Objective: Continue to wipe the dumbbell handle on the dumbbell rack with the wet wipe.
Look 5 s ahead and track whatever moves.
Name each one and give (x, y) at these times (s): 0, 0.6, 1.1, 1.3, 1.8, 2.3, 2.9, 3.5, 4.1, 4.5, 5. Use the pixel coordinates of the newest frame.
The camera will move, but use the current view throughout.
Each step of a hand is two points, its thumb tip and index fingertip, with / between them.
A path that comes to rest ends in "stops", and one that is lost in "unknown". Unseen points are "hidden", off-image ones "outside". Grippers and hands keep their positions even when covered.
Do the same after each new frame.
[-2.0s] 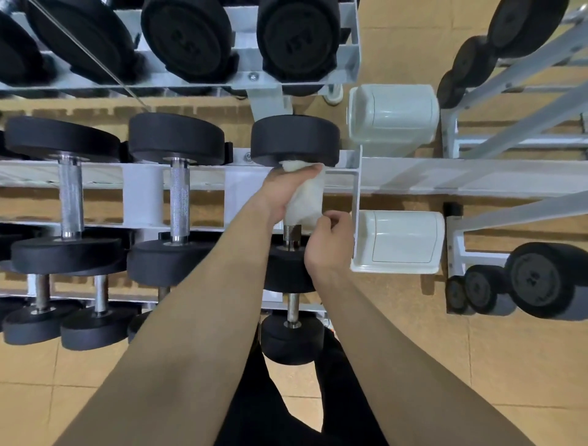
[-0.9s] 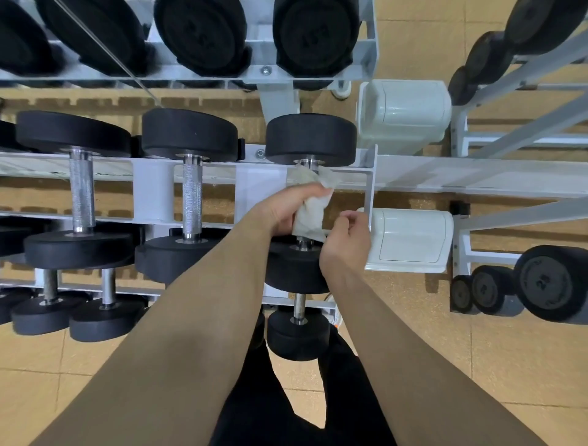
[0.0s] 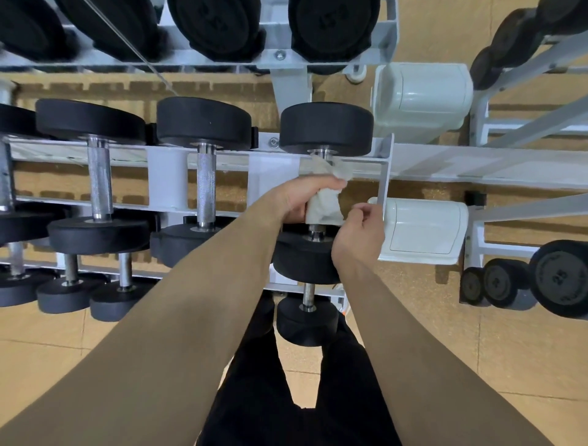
white wet wipe: (324, 198) (334, 199) (327, 211) (329, 204) (326, 202) (293, 191) (303, 220) (321, 190) (309, 185) (313, 196) (311, 185)
left hand: (352, 188)/(344, 194) (347, 169)/(338, 176) (346, 206)/(338, 209) (341, 196)/(324, 199) (357, 192)/(339, 192) (299, 201)/(300, 199) (230, 182)/(294, 189) (270, 201)/(262, 193) (275, 198)/(280, 198) stops
right hand: (358, 213)/(352, 208) (359, 214)/(353, 208) (361, 211)/(354, 207) (362, 212)/(354, 208) (362, 212)/(354, 207) (359, 211)/(352, 204) (331, 199)/(327, 204) (356, 177)/(363, 176) (290, 168)/(294, 172) (294, 206)/(291, 208) (294, 166)/(292, 167)

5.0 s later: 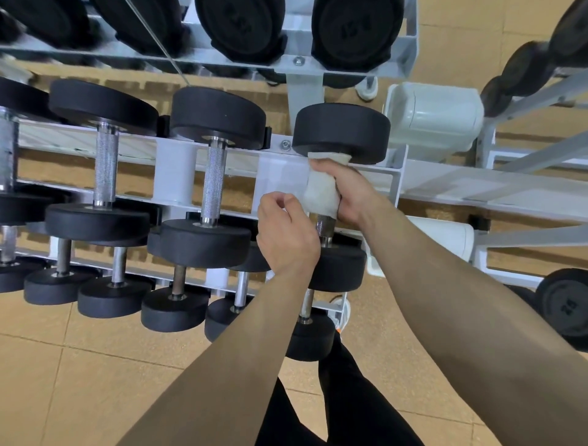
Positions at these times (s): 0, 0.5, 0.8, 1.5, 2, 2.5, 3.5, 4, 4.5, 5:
white wet wipe: (322, 189) (323, 187) (326, 188) (324, 191) (328, 206) (328, 210) (354, 204) (187, 271) outside outside
left hand: (283, 197)/(288, 200) (284, 195)/(288, 199) (285, 195)/(290, 199) (285, 196)/(290, 199) (286, 195)/(292, 200) (286, 196)/(292, 199) (294, 193)/(297, 200) (169, 257)/(168, 246) outside outside
right hand: (307, 168)/(303, 170) (305, 196)/(316, 195) (309, 164)/(306, 169) (311, 168)/(313, 170) (308, 229)/(307, 212) (308, 239)/(315, 228) (352, 194)/(347, 201) (181, 298)/(181, 278) outside outside

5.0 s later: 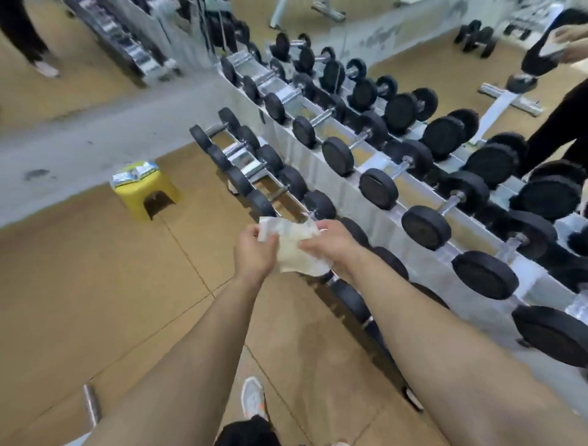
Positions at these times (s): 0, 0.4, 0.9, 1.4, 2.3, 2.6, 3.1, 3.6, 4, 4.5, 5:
white wet wipe: (292, 245) (209, 177) (195, 100) (166, 70) (211, 117) (217, 128) stops
left hand: (273, 231)/(268, 233) (183, 164)/(180, 166) (174, 89)/(171, 94) (147, 60)/(145, 66) (202, 108)/(202, 109) (211, 120)/(212, 120) (213, 122)/(214, 121) (204, 121)/(206, 122) stops
right hand: (301, 245)/(303, 239) (227, 161)/(230, 165) (210, 92)/(211, 97) (177, 60)/(190, 70) (215, 123)/(218, 124) (221, 136)/(222, 133) (224, 139)/(228, 137) (216, 126)/(218, 129) (218, 126)/(217, 131) (220, 125)/(221, 129) (211, 131)/(211, 132)

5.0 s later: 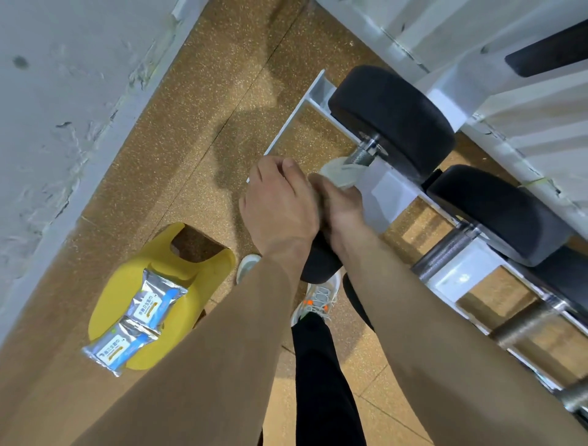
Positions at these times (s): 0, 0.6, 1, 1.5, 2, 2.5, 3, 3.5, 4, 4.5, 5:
white wet wipe: (340, 173) (346, 178) (335, 177) (340, 172) (344, 170) (327, 195) (371, 214) (349, 194) (345, 202) (344, 186) (354, 191)
left hand: (283, 161)/(286, 170) (280, 160)/(285, 171) (281, 160)/(285, 171) (282, 161)/(286, 171) (285, 160)/(288, 170) (287, 159)/(290, 171) (314, 165)/(306, 165) (336, 169)/(330, 158) (314, 145)/(312, 132) (368, 179)/(347, 183) (387, 184)/(375, 191)
right hand: (308, 179)/(311, 182) (338, 137)/(344, 152) (313, 169)/(320, 179) (336, 134)/(336, 144) (315, 171)/(327, 179) (308, 178)/(311, 187) (378, 216)/(370, 208) (361, 220)/(360, 191) (380, 211)/(386, 186) (366, 231)/(359, 215) (364, 228)/(350, 216)

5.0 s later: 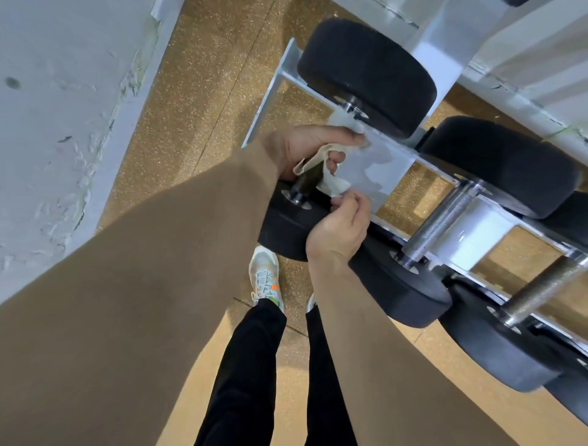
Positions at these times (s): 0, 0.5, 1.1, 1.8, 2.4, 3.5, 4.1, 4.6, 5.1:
white wet wipe: (334, 161) (334, 148) (324, 164) (325, 173) (320, 168) (321, 169) (321, 135) (320, 147) (324, 137)
left hand: (369, 148)/(355, 158) (349, 147)/(338, 152) (338, 189)/(320, 192) (369, 174)/(340, 167) (320, 197)/(302, 175) (256, 130)/(267, 114) (246, 139)/(252, 141) (245, 136)/(256, 146) (246, 136)/(259, 144)
right hand: (352, 199)/(338, 189) (353, 201)/(337, 196) (352, 202)/(336, 198) (351, 203)/(336, 196) (346, 196)/(335, 196) (344, 183)/(357, 172) (282, 128)/(295, 141) (286, 168)/(297, 175) (306, 112)/(306, 121)

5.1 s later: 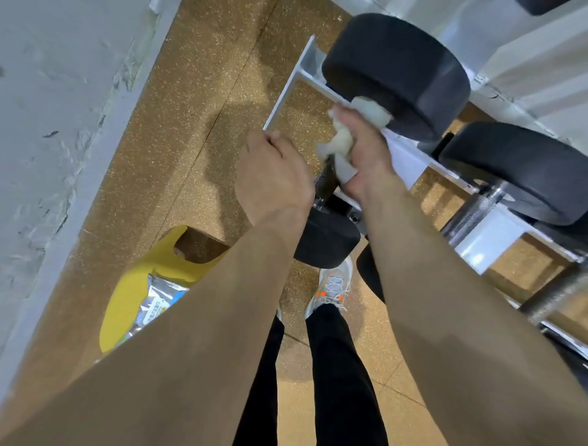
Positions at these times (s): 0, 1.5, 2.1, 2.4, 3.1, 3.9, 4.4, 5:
white wet wipe: (345, 138) (343, 136) (339, 149) (348, 152) (350, 158) (346, 157) (366, 148) (343, 173)
left hand: (268, 134)/(279, 144) (271, 129)/(279, 146) (282, 127)/(287, 146) (323, 156)/(310, 154) (355, 189)/(333, 173) (339, 196)/(315, 148) (393, 149)/(374, 127) (363, 191)/(348, 180)
right hand: (328, 112)/(326, 121) (318, 125)/(326, 138) (304, 160)/(315, 168) (382, 163)/(356, 166) (358, 210)/(361, 194) (374, 201)/(367, 194) (375, 202)/(363, 196) (375, 203)/(361, 197)

